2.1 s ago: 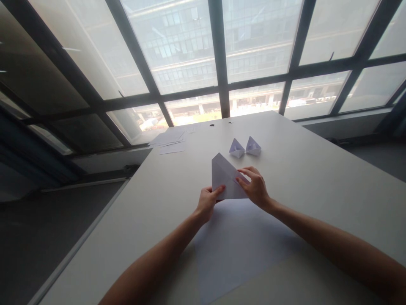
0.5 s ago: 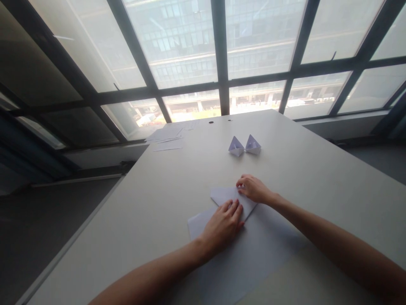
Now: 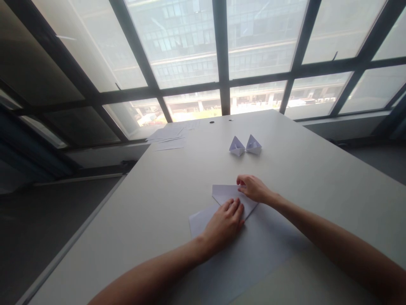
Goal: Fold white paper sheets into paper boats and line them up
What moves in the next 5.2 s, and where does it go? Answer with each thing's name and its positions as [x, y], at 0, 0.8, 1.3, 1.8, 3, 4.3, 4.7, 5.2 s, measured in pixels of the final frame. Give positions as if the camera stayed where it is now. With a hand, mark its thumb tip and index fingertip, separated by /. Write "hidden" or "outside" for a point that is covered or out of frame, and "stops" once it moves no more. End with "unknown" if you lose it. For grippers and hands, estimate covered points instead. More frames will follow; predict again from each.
white paper sheet being folded into a boat: [235, 197] [236, 197] [240, 205] [241, 205] [239, 206] [236, 204] [239, 207] [240, 208]
left hand: [244, 222]/[245, 207] [244, 221]/[244, 210] [232, 200]/[237, 196] [233, 203]/[237, 201] [242, 217]/[242, 196] [218, 205]/[216, 186] [240, 222]/[239, 198] [237, 217]/[238, 197]
right hand: [240, 189]/[238, 185] [246, 211]/[238, 198] [251, 199]/[243, 195] [254, 203]/[244, 197] [239, 219]/[238, 194] [234, 224]/[238, 195] [238, 223]/[239, 195] [253, 211]/[244, 197]

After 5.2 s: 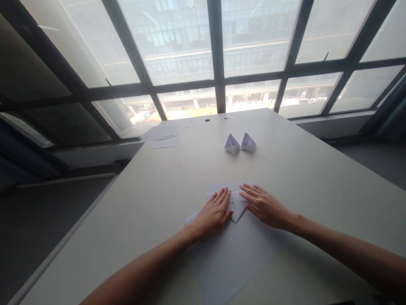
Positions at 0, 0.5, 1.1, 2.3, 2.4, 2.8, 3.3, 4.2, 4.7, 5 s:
white paper sheet being folded into a boat: [235, 203] [233, 199] [234, 191] [229, 187] stops
left hand: [232, 213]/[233, 193] [221, 209]/[232, 204] [216, 188]/[226, 180] [221, 191]/[223, 190] [221, 189]/[222, 191] [220, 192]/[222, 191] [220, 192]/[225, 190] [219, 202]/[231, 195] [220, 203]/[230, 192] [224, 193]/[229, 189]
right hand: [247, 206]/[238, 193] [243, 204]/[236, 203] [239, 187]/[237, 184] [239, 184]/[239, 183] stops

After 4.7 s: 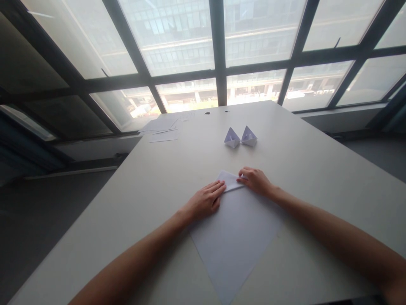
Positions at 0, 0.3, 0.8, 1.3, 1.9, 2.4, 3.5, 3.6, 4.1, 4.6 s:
left hand: [218, 199]/[228, 188] [222, 189]/[227, 185] [222, 190]/[226, 183] [221, 187]/[219, 185] [219, 186]/[220, 181] [220, 191]/[233, 190] [220, 195]/[234, 189] [220, 195]/[233, 189] [225, 201]/[232, 186] [202, 214]/[206, 195]
right hand: [238, 179]/[240, 178] [238, 180]/[240, 178] [238, 179]/[240, 179] [239, 180]/[241, 179] [238, 180]/[241, 179] [238, 180]/[241, 179] [252, 203]/[247, 182] [255, 199]/[252, 179] [231, 207]/[229, 183] [231, 208]/[230, 183]

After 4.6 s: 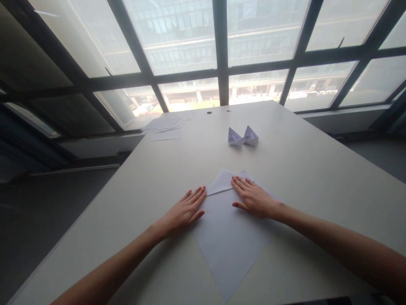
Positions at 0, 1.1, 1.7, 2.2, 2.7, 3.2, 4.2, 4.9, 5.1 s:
white paper sheet being folded into a boat: [225, 183] [232, 179] [230, 178] [229, 182] [226, 178] [226, 173] [218, 170] [221, 168] [227, 163]
left hand: [203, 212]/[207, 192] [228, 189]/[229, 188] [220, 171]/[230, 179] [227, 179]/[232, 185] [219, 174]/[223, 175] [210, 170]/[219, 169] [227, 181]/[225, 178] [221, 177]/[220, 174] [215, 173]/[215, 175]
right hand: [232, 205]/[231, 182] [258, 167]/[253, 169] [238, 173]/[239, 175] [231, 187]/[233, 190] [232, 187]/[232, 191] [234, 184]/[234, 187] [230, 183]/[232, 186] [237, 177]/[238, 183] [241, 174]/[241, 178]

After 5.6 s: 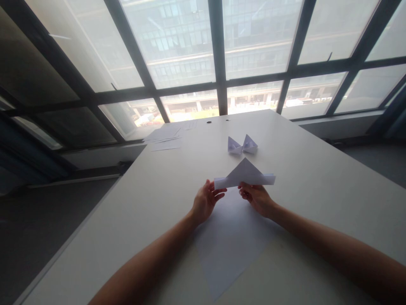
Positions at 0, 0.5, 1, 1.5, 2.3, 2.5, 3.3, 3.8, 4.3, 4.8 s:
left hand: [209, 179]/[220, 181] [220, 186]/[228, 186] [229, 193]/[231, 188] [228, 192]/[233, 191] [231, 194]/[232, 200] [226, 191]/[234, 196] [222, 186]/[232, 191] [233, 199]/[231, 200] [230, 194]/[232, 198] [226, 187]/[222, 184]
right hand: [241, 184]/[242, 187] [241, 183]/[241, 189] [241, 184]/[241, 188] [235, 191]/[239, 197] [234, 195]/[234, 199] [235, 191]/[237, 197] [234, 196]/[234, 197] [233, 199]/[232, 200] [234, 194]/[236, 198] [231, 190]/[234, 194]

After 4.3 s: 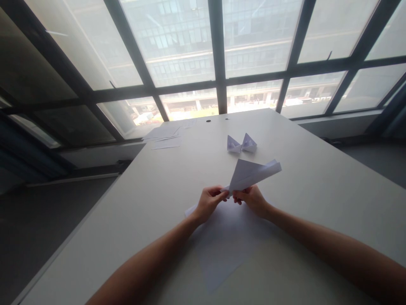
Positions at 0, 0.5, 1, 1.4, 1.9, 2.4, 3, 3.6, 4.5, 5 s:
white paper sheet being folded into a boat: [248, 173] [247, 172] [250, 173] [248, 172] [246, 173] [248, 172] [235, 167] [236, 167] [224, 166] [236, 175]
left hand: [229, 192]/[231, 196] [226, 185]/[221, 183] [232, 188]/[232, 184] [232, 188]/[233, 192] [231, 187]/[233, 197] [228, 185]/[233, 199] [228, 186]/[228, 195] [234, 191]/[233, 196] [232, 191]/[231, 198] [235, 196]/[234, 205]
right hand: [233, 192]/[235, 196] [230, 189]/[233, 192] [232, 187]/[234, 191] [232, 188]/[233, 192] [233, 189]/[237, 197] [236, 184]/[238, 192] [234, 188]/[230, 188] [232, 188]/[235, 193] [229, 195]/[232, 206] [247, 171]/[242, 178]

